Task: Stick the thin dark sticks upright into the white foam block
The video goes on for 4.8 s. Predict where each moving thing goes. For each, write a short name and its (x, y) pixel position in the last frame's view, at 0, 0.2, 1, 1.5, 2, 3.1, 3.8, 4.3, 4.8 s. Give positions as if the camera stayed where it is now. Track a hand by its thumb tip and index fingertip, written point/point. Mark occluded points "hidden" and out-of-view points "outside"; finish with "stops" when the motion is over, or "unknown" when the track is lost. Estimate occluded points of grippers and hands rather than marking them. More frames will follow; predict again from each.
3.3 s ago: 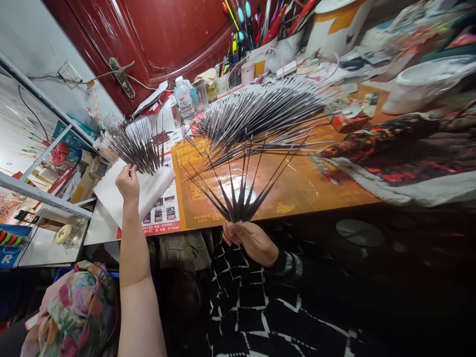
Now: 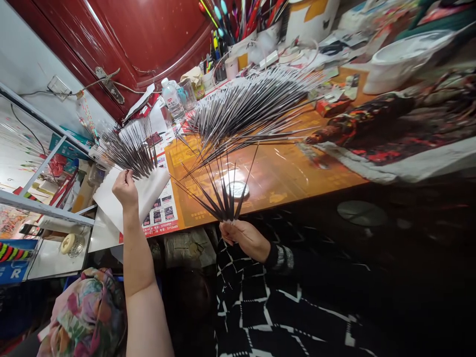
thin dark stick: hidden hidden (181, 204) (125, 165) hidden hidden hidden hidden hidden
thin dark stick: hidden hidden hidden hidden hidden hidden (200, 209) (140, 144) (148, 134)
left hand: (130, 171)/(132, 173) (134, 173)/(137, 174) (180, 202)/(182, 205) (135, 170)/(137, 172) (154, 183)/(156, 185) (131, 178)/(134, 177) (200, 208)/(203, 210) (149, 151)/(149, 154) (156, 146)/(158, 149)
right hand: (224, 223)/(227, 237) (223, 224)/(227, 238) (223, 227)/(225, 240) (224, 224)/(226, 237) (224, 226)/(223, 238) (223, 227)/(224, 239) (224, 226)/(224, 238) (230, 223)/(227, 237) (235, 221)/(230, 236)

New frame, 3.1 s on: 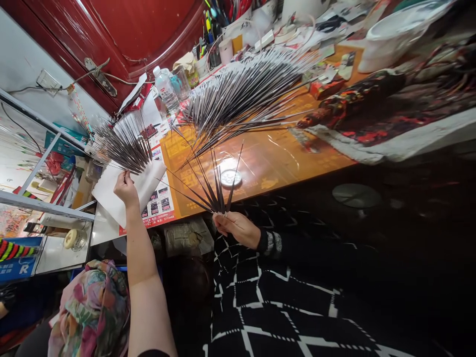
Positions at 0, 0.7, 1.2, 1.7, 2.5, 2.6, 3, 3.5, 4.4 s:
bunch of thin dark sticks: (216, 193) (218, 193) (220, 191) (221, 190) (227, 181) (228, 182) (231, 175) (234, 175) (233, 190)
thin dark stick: hidden (194, 199) (133, 139) (141, 128) hidden hidden hidden hidden hidden
thin dark stick: hidden hidden hidden hidden (212, 180) (212, 183) (211, 178) (213, 178) (206, 199)
left hand: (126, 173)/(129, 172) (193, 198)/(196, 200) (141, 145)/(142, 149) (150, 140)/(152, 142) (218, 179)/(214, 181) (219, 178)/(213, 184) (216, 171)/(206, 184) (219, 170)/(209, 182) (262, 210)/(255, 212)
right hand: (217, 216)/(219, 227) (218, 215)/(219, 226) (222, 211)/(221, 225) (228, 209)/(224, 224) (231, 205)/(227, 218) (231, 205)/(226, 218) (233, 201)/(227, 215) (234, 201)/(228, 214) (235, 225)/(230, 227)

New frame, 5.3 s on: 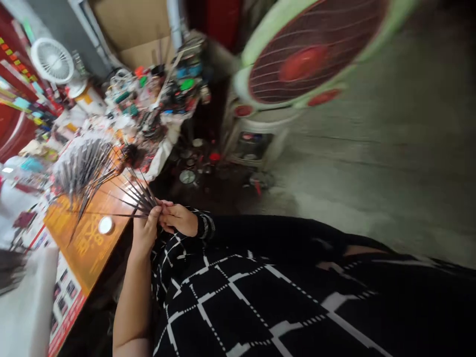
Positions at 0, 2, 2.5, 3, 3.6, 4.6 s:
bunch of thin dark sticks: (141, 200) hidden outside (372, 156) (185, 192) (139, 228)
left hand: (160, 206)/(161, 203) (215, 194)/(214, 196) (216, 194)/(215, 196) (212, 198)/(210, 199) (185, 207)/(184, 202) (136, 251)/(139, 248)

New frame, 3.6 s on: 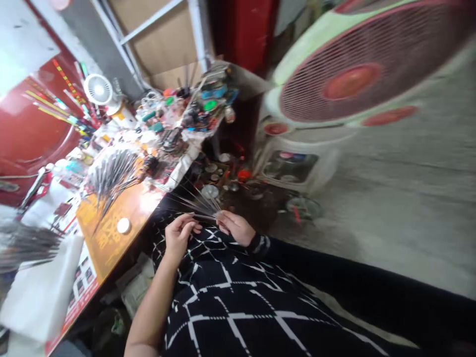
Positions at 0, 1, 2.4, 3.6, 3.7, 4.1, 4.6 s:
bunch of thin dark sticks: (198, 206) (150, 232) (133, 230) (126, 242) stops
left hand: (195, 221)/(195, 216) (143, 251)/(147, 250) (72, 239)/(75, 242) (57, 246)/(62, 244) (57, 246)/(59, 245) (56, 242)/(59, 243) (55, 242)/(59, 243)
right hand: (218, 215)/(218, 224) (169, 238)/(177, 246) (144, 239)/(150, 249) (136, 252)/(143, 262) stops

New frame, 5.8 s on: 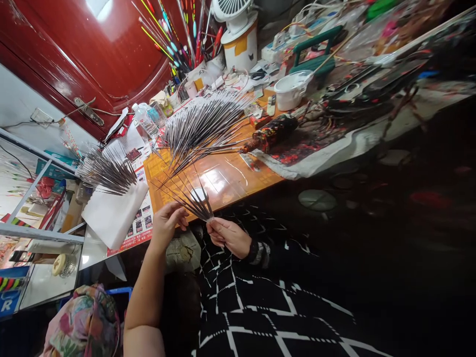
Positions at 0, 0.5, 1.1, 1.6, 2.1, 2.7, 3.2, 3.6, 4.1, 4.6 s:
thin dark stick: (182, 205) (128, 194) (120, 176) (121, 177) hidden hidden hidden hidden hidden hidden
thin dark stick: hidden hidden hidden hidden hidden (133, 200) (124, 177) hidden hidden hidden
left hand: (183, 210)/(183, 206) (137, 194)/(139, 197) (125, 183)/(127, 182) (127, 184)/(128, 183) (151, 199)/(153, 198) (142, 201)/(144, 201) (130, 183)/(132, 183) (158, 193)/(160, 195) (142, 171)/(144, 178) (133, 167)/(134, 172)

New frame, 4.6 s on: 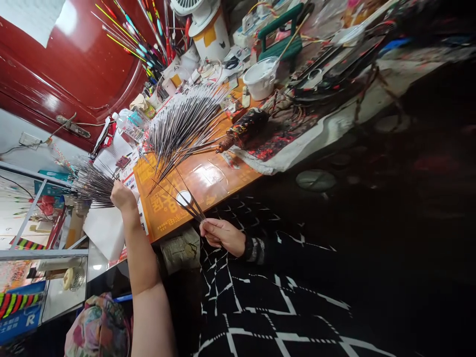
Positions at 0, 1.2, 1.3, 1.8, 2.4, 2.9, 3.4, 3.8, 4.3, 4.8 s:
bunch of thin dark sticks: (190, 205) (185, 218) (185, 218) (186, 223) (187, 225) (186, 227) (179, 246) (178, 237) (179, 237) (180, 231)
thin dark stick: hidden (171, 218) (171, 218) (104, 188) (117, 181) hidden hidden hidden hidden hidden
thin dark stick: hidden hidden hidden hidden hidden (182, 215) (124, 208) (112, 188) (117, 191) hidden
left hand: (120, 181)/(122, 185) (180, 217)/(182, 216) (181, 218)/(183, 218) (111, 192)/(116, 194) (121, 188)/(126, 190) (151, 203)/(154, 202) (130, 209)/(134, 208) (118, 193)/(121, 193) (123, 196)/(126, 196) (150, 217)/(156, 213)
right hand: (202, 222)/(203, 234) (199, 236)/(203, 248) (198, 236)/(203, 248) (199, 239)/(204, 251) (201, 241)/(206, 254) (202, 245)/(208, 258) (201, 256)/(210, 267) (201, 249)/(208, 262) (202, 248)/(208, 261) (200, 243)/(206, 255)

